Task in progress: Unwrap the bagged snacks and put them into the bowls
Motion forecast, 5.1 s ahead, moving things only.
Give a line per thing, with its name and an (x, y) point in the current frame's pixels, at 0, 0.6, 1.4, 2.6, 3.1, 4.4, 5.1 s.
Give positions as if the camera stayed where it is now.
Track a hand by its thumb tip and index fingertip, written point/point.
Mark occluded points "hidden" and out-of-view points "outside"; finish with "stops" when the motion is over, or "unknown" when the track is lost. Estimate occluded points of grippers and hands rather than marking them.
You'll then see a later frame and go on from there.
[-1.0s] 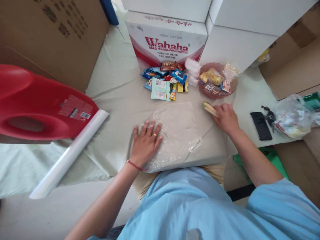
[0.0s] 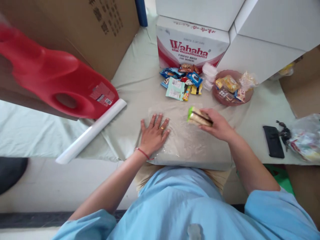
yellow snack packet with green ends: (199, 117) (176, 127) (181, 129) (178, 128) (181, 128) (178, 128) (181, 127)
clear plastic wrap sheet: (179, 135) (179, 135) (179, 133) (180, 121) (179, 121) (180, 128) (187, 126)
left hand: (169, 130)/(169, 119) (163, 130)/(163, 118) (150, 155)/(159, 142) (159, 140)/(166, 135) (175, 131)/(180, 128) (155, 118)/(152, 116) (184, 136)/(184, 127)
right hand: (199, 126)/(198, 111) (182, 134)/(174, 124) (203, 156)/(197, 153) (181, 130)/(176, 127) (180, 109)/(177, 104) (179, 137)/(170, 134) (193, 133)/(187, 131)

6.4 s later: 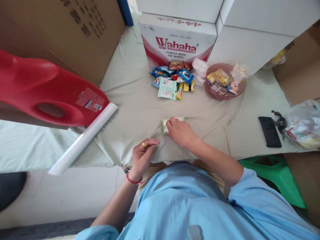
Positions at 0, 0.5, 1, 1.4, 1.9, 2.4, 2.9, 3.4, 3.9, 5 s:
yellow snack packet with green ends: (173, 125) (176, 133) (234, 74) (220, 84) (242, 88) stops
clear plastic wrap sheet: (173, 125) (176, 133) (234, 74) (220, 84) (242, 88) stops
pink bowl of snacks: (225, 82) (225, 82) (225, 82) (225, 82) (225, 82) (224, 82) (239, 92) (248, 89) stops
clear plastic wrap sheet: hidden hidden hidden hidden hidden hidden hidden hidden (208, 83) (192, 128)
left hand: (154, 144)/(157, 145) (179, 131)/(175, 127) (162, 139)/(158, 137) (156, 149)/(156, 146) (159, 150)/(163, 148) (160, 151)/(164, 149) (160, 152)/(165, 149) (144, 148)/(148, 149) (145, 148)/(150, 149) (181, 129)/(177, 131)
right hand: (168, 131)/(168, 126) (179, 130)/(175, 130) (231, 74)/(229, 69) (222, 79)/(220, 77) (233, 75)/(234, 74) (244, 82)/(237, 81) (238, 109)/(240, 110) (221, 91)/(217, 90) (214, 81)/(215, 84) (206, 126)/(205, 129)

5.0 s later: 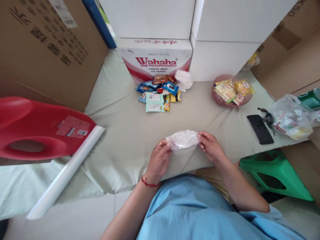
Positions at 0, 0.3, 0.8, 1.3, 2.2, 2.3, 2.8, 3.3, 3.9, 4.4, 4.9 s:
clear plastic wrap sheet: (183, 139) (186, 139) (191, 148) (192, 146) (178, 142) (178, 143) (174, 140) (176, 137) (178, 140) stops
left hand: (171, 143)/(168, 145) (171, 156)/(170, 157) (176, 154)/(178, 154) (192, 148)/(191, 152) (152, 148)/(146, 150) (152, 150)/(145, 150) (185, 148)/(184, 151) (187, 155)/(191, 155) (183, 151)/(184, 157) (170, 145)/(171, 146) (173, 146)/(172, 149)
right hand: (196, 135)/(197, 138) (203, 133)/(203, 135) (200, 134)/(203, 134) (197, 139)/(200, 140) (200, 155)/(201, 154) (199, 157)/(199, 158) (188, 172)/(182, 171) (192, 149)/(194, 154) (192, 148)/(193, 153) (190, 151)/(193, 152) (192, 158)/(195, 159)

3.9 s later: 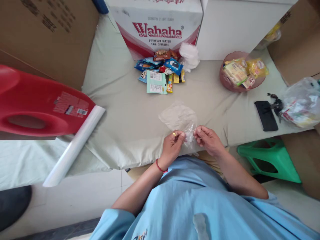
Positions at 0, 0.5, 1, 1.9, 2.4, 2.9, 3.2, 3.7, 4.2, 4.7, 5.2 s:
clear plastic wrap sheet: (180, 123) (179, 121) (177, 124) (167, 113) (165, 114) (176, 120) (173, 115) (171, 121) stops
red and white snack packet: hidden hidden hidden hidden hidden hidden hidden hidden (164, 70) (175, 67) (171, 118)
blue cookie packet: (174, 66) (174, 66) (174, 66) (174, 66) (174, 66) (174, 66) (174, 66) (172, 65) (192, 84) (193, 84) (195, 85)
left hand: (185, 133)/(186, 140) (172, 127)/(173, 129) (176, 128)/(174, 132) (142, 115)/(147, 123) (149, 118)/(153, 115) (163, 116)/(160, 104) (160, 117)/(158, 104) stops
right hand: (195, 130)/(195, 136) (193, 134)/(196, 135) (195, 140)/(197, 142) (190, 106)/(193, 107) (186, 105)/(189, 106) (210, 117)/(207, 113) (193, 118)/(187, 114) (175, 74)/(175, 60) (189, 84)/(187, 80) (177, 69)/(175, 62) (173, 125)/(167, 114)

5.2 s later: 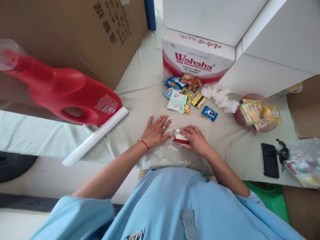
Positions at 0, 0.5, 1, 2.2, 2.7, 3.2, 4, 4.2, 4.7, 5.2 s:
clear plastic wrap sheet: (178, 143) (178, 143) (180, 144) (179, 141) (182, 132) (183, 130) (183, 130) (181, 129) (181, 136) (186, 137)
red and white snack packet: (182, 136) (195, 136) (182, 136) (182, 136) (182, 136) (179, 138) (183, 136) stops
left hand: (171, 134)/(172, 120) (170, 134)/(172, 121) (152, 147)/(164, 138) (149, 160)/(159, 154) (160, 128)/(158, 133) (156, 132)/(158, 129) (178, 141)/(183, 136) (178, 141)/(183, 136) (147, 126)/(152, 124) (172, 133)/(171, 134)
right hand: (181, 143)/(179, 131) (194, 142)/(190, 132) (197, 165)/(192, 150) (199, 167)/(193, 158) (205, 138)/(203, 139) (183, 140)/(177, 137) (186, 121)/(186, 119) (185, 128)/(183, 129) (185, 144)/(176, 144) (184, 148)/(177, 145)

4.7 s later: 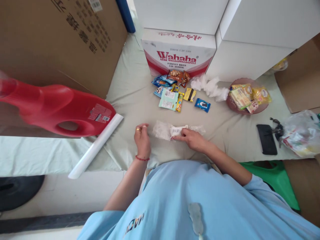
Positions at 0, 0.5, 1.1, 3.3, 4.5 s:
clear plastic wrap sheet: (178, 131) (182, 131) (186, 131) (253, 100) hidden
red and white snack packet: (178, 132) (178, 131) (180, 130) (253, 101) hidden
left hand: (143, 128)/(148, 124) (168, 130)/(167, 131) (183, 138)/(185, 130) (156, 150)/(156, 147) (156, 150)/(159, 149)
right hand: (183, 138)/(175, 140) (182, 142)/(175, 141) (199, 133)/(200, 128) (261, 95)/(259, 93) (228, 98)/(226, 100)

